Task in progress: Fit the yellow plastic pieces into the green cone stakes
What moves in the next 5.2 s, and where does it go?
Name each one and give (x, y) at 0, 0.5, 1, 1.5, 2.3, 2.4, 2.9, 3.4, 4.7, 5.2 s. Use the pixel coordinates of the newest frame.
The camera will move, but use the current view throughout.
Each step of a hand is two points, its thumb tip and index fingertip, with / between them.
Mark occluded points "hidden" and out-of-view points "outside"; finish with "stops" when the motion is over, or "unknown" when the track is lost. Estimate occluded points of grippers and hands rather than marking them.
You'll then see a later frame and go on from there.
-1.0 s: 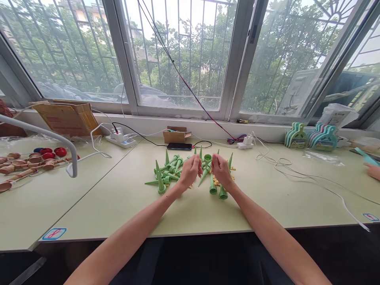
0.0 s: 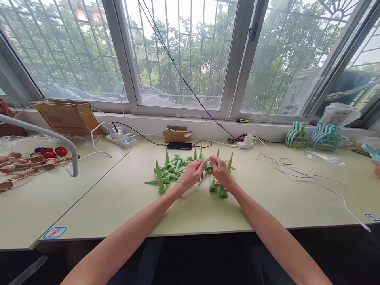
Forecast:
green cone stake: (204, 159) (207, 158) (208, 162) (208, 161) (207, 166) (208, 167) (207, 163) (205, 162) (206, 159) (208, 162)
left hand: (207, 162)/(203, 172) (210, 166)/(207, 168) (207, 167)/(211, 164) (204, 159)/(201, 156) (209, 164)/(205, 162) (210, 165)/(205, 162) (210, 166)/(207, 160) (200, 155)/(201, 161) (209, 167)/(206, 157) (208, 168)/(210, 160)

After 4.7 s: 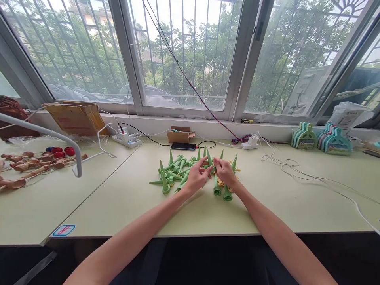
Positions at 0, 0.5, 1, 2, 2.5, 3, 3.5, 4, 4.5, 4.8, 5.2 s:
left hand: (213, 167)/(210, 158) (212, 169)/(214, 161) (209, 165)/(206, 159) (211, 162)/(207, 163) (212, 167)/(210, 159) (204, 156)/(204, 158) (206, 158)/(204, 161) (209, 160)/(205, 159) (213, 166)/(207, 157) stops

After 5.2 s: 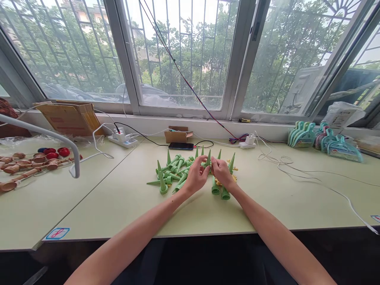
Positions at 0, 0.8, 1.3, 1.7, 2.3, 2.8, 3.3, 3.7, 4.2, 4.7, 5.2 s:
green cone stake: (208, 159) (209, 164) (211, 168) (210, 165) (209, 164) (211, 159) (206, 166) (208, 166) (209, 160) stops
left hand: (211, 166)/(209, 160) (207, 159)/(205, 164) (211, 162)/(206, 164) (212, 168)/(210, 166) (210, 168)/(211, 163) (210, 161)/(204, 157) (205, 159)/(204, 160) (208, 163)/(207, 159) (211, 169)/(209, 157) (209, 166)/(214, 160) (211, 165)/(211, 168)

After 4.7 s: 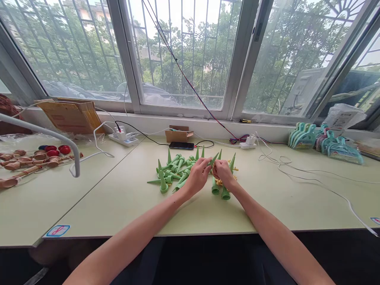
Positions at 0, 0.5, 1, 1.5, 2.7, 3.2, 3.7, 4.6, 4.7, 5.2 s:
green cone stake: (213, 160) (210, 160) (209, 162) (210, 169) (209, 163) (207, 158) stops
left hand: (210, 166)/(214, 160) (212, 165)/(211, 168) (212, 164)/(210, 170) (212, 164)/(207, 169) (214, 165)/(210, 168) (210, 161)/(209, 164) (211, 163)/(211, 170) (210, 164)/(209, 172) stops
right hand: (212, 158)/(219, 169) (210, 158)/(217, 171) (210, 158)/(216, 171) (209, 160)/(217, 171) (211, 160)/(220, 170) (207, 161)/(216, 170) (206, 164)/(216, 172) (205, 167)/(214, 174) stops

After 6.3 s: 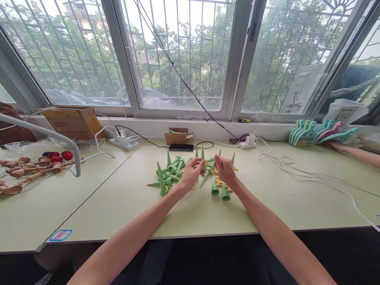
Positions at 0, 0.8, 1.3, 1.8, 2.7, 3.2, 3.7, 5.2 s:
green cone stake: (209, 161) (206, 168) (206, 169) (206, 170) (206, 169) (205, 175) (205, 174) (200, 165)
left hand: (207, 160)/(205, 163) (211, 176)/(204, 177) (209, 175)/(203, 176) (212, 175)/(207, 171) (213, 169)/(208, 167) (207, 161)/(207, 170) (206, 160)/(206, 171) (206, 166)/(204, 164)
right hand: (215, 156)/(217, 168) (218, 169)/(213, 169) (217, 173)/(213, 170) (219, 171)/(213, 170) (212, 160)/(209, 161) (209, 161)/(207, 163) (208, 163)/(206, 165) (213, 161)/(211, 166)

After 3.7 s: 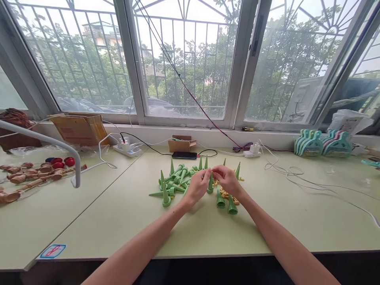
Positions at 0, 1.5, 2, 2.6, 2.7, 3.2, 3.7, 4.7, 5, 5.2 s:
green cone stake: (210, 184) (205, 173) stops
left hand: (211, 169)/(211, 181) (211, 174)/(209, 173) (210, 174)/(208, 173) (210, 173)/(208, 172) (210, 174)/(208, 173) (212, 175)/(211, 177) stops
right hand: (213, 172)/(211, 174) (218, 169)/(216, 175) (217, 170)/(217, 176) (217, 171)/(217, 177) (216, 172)/(215, 176) (214, 174)/(214, 178) (215, 172)/(214, 178) (215, 172)/(216, 179) (214, 172)/(220, 180) (214, 171)/(220, 181)

